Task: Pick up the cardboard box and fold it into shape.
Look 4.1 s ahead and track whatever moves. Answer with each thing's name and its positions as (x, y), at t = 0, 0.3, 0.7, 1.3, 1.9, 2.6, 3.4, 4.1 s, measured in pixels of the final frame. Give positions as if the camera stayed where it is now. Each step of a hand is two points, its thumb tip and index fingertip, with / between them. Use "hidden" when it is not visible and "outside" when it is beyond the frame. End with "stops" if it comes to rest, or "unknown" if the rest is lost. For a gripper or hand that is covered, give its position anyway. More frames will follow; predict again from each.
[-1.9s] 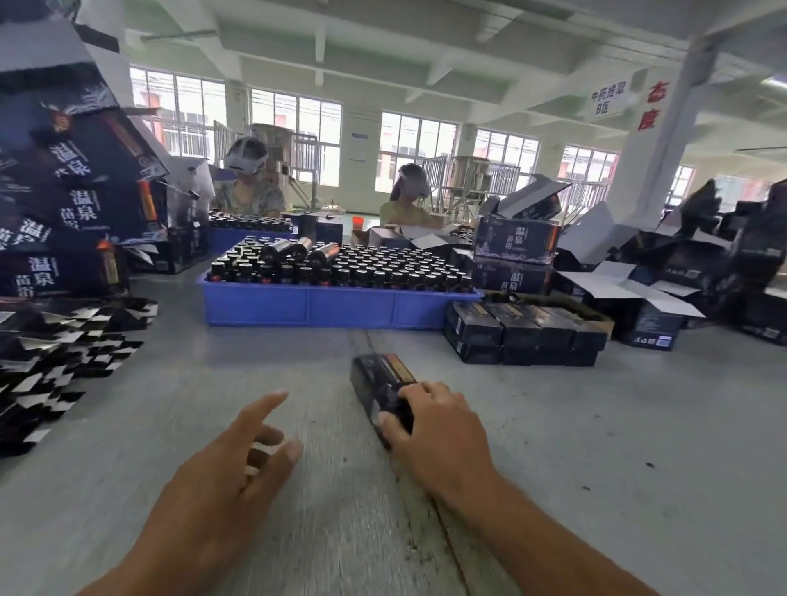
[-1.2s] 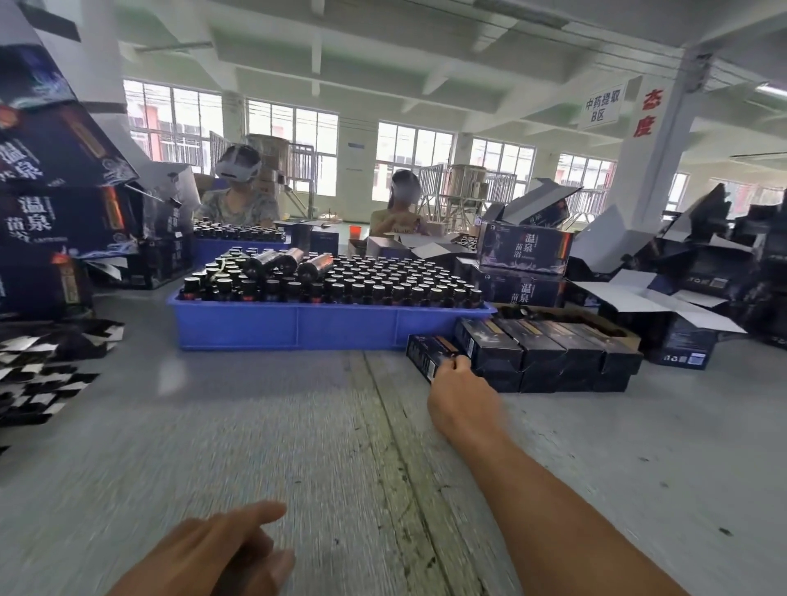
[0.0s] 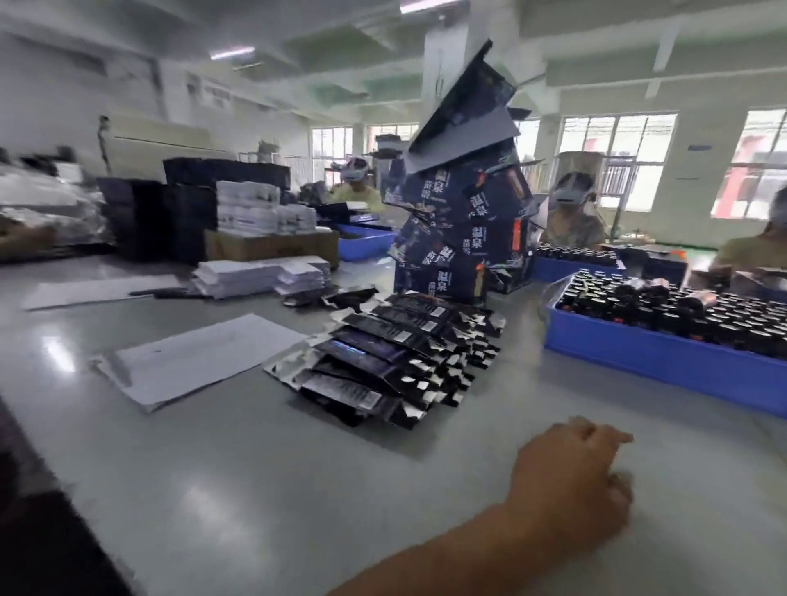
small black cardboard box: (348, 392) (348, 392) hidden hidden (728, 555) (709, 478) (739, 495) (701, 486)

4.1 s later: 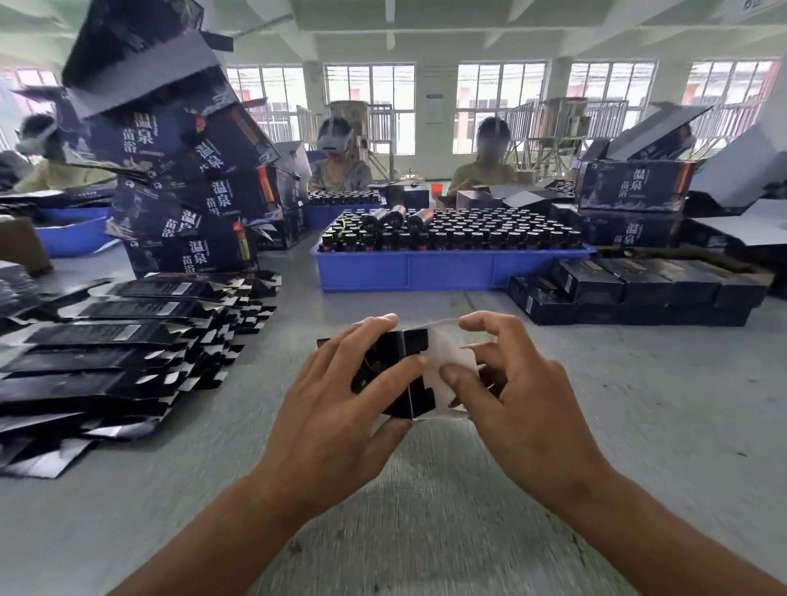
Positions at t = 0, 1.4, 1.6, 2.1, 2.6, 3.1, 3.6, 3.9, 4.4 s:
small black cardboard box: (387, 372) (386, 372) (386, 372) (387, 371) (399, 377) (402, 376) (409, 344) (390, 359) (412, 388)
left hand: (411, 414)/(414, 349) (404, 407)/(417, 350) (405, 406)/(418, 358) (403, 409)/(412, 341) (415, 415)/(403, 322) (417, 414)/(403, 317) (395, 404)/(398, 327) (368, 343)/(366, 316) (403, 387)/(378, 322)
right hand: (445, 365)/(456, 320) (430, 389)/(422, 341) (430, 390)/(423, 343) (442, 367)/(433, 326) (436, 376)/(435, 362) (435, 373)/(431, 358) (448, 375)/(464, 317) (436, 434)/(423, 382) (449, 370)/(457, 331)

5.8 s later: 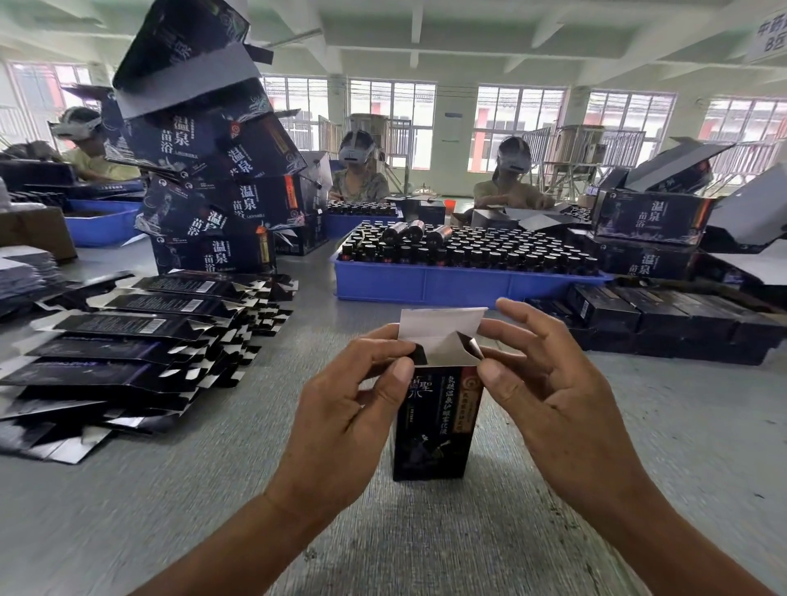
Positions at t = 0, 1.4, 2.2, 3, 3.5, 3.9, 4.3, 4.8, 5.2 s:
small black cardboard box: (437, 412) (439, 418) (443, 421) (428, 382) (475, 346) (550, 288) (559, 296) hidden hidden
left hand: (402, 366)/(418, 349) (407, 357)/(419, 356) (405, 370)/(421, 343) (395, 372)/(390, 324) (412, 399)/(401, 352) (417, 417)/(416, 378) (416, 431)/(425, 396) unknown
right hand: (485, 369)/(497, 308) (491, 358)/(480, 338) (483, 371)/(470, 341) (431, 432)/(454, 338) (456, 392)/(475, 344) (528, 307)/(561, 281) (542, 306)/(580, 279) unknown

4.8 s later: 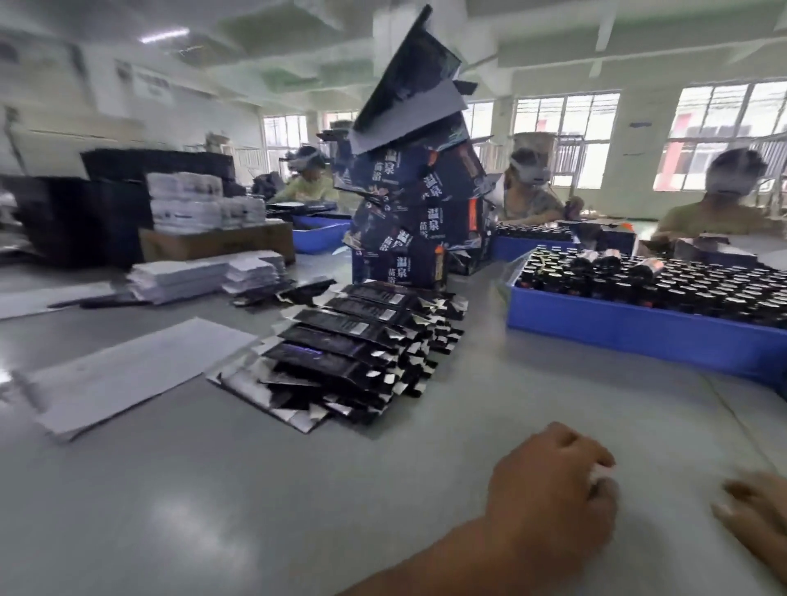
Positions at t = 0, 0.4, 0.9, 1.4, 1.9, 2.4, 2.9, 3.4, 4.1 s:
small black cardboard box: (320, 361) (320, 361) (383, 394) (475, 440) (617, 511) (623, 488) (634, 481) (634, 464) (641, 461)

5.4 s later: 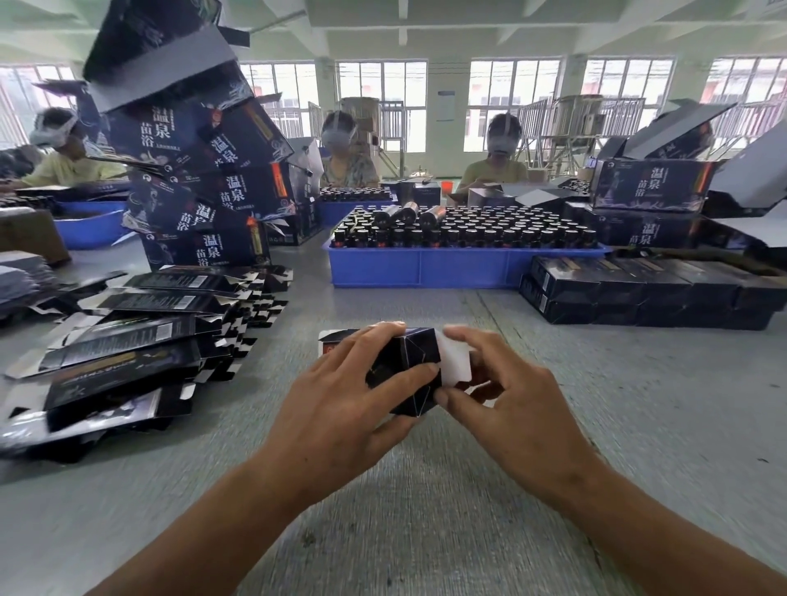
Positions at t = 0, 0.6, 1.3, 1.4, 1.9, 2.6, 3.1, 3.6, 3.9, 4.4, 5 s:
small black cardboard box: (393, 370) (402, 372) (405, 375) (406, 375) (425, 326) (431, 376) (426, 381) (426, 391) stops
left hand: (408, 415)/(420, 363) (429, 421)/(413, 318) (434, 426)/(417, 319) (432, 424)/(417, 317) (389, 352)/(350, 292) (411, 390)/(400, 350) (398, 363)/(398, 307) (399, 346)/(411, 329) (393, 348)/(407, 329) (404, 353)/(405, 329) (398, 356)/(412, 328)
right hand: (438, 392)/(439, 332) (443, 371)/(439, 348) (443, 373)/(442, 356) (444, 374)/(443, 353) (458, 399)/(455, 350) (457, 362)/(462, 322) (457, 361)/(461, 298) (473, 340)/(445, 308) (475, 339)/(471, 322) (483, 328)/(461, 308) (470, 347)/(452, 320)

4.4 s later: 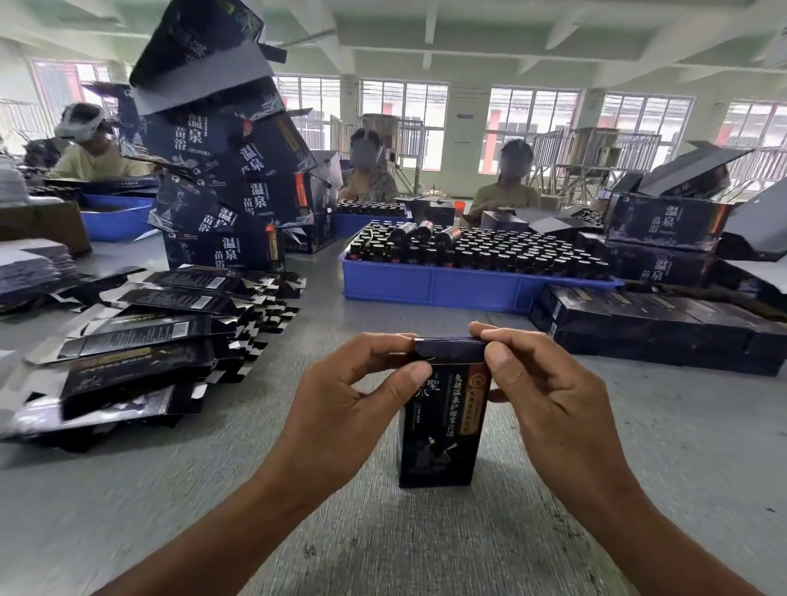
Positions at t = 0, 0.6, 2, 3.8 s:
small black cardboard box: (443, 415) (444, 415) (526, 328) (507, 324)
left hand: (420, 371)/(422, 348) (413, 373)/(428, 347) (398, 387)/(405, 365) unknown
right hand: (499, 353)/(478, 332) (484, 370)/(468, 342) (497, 354)/(517, 337) unknown

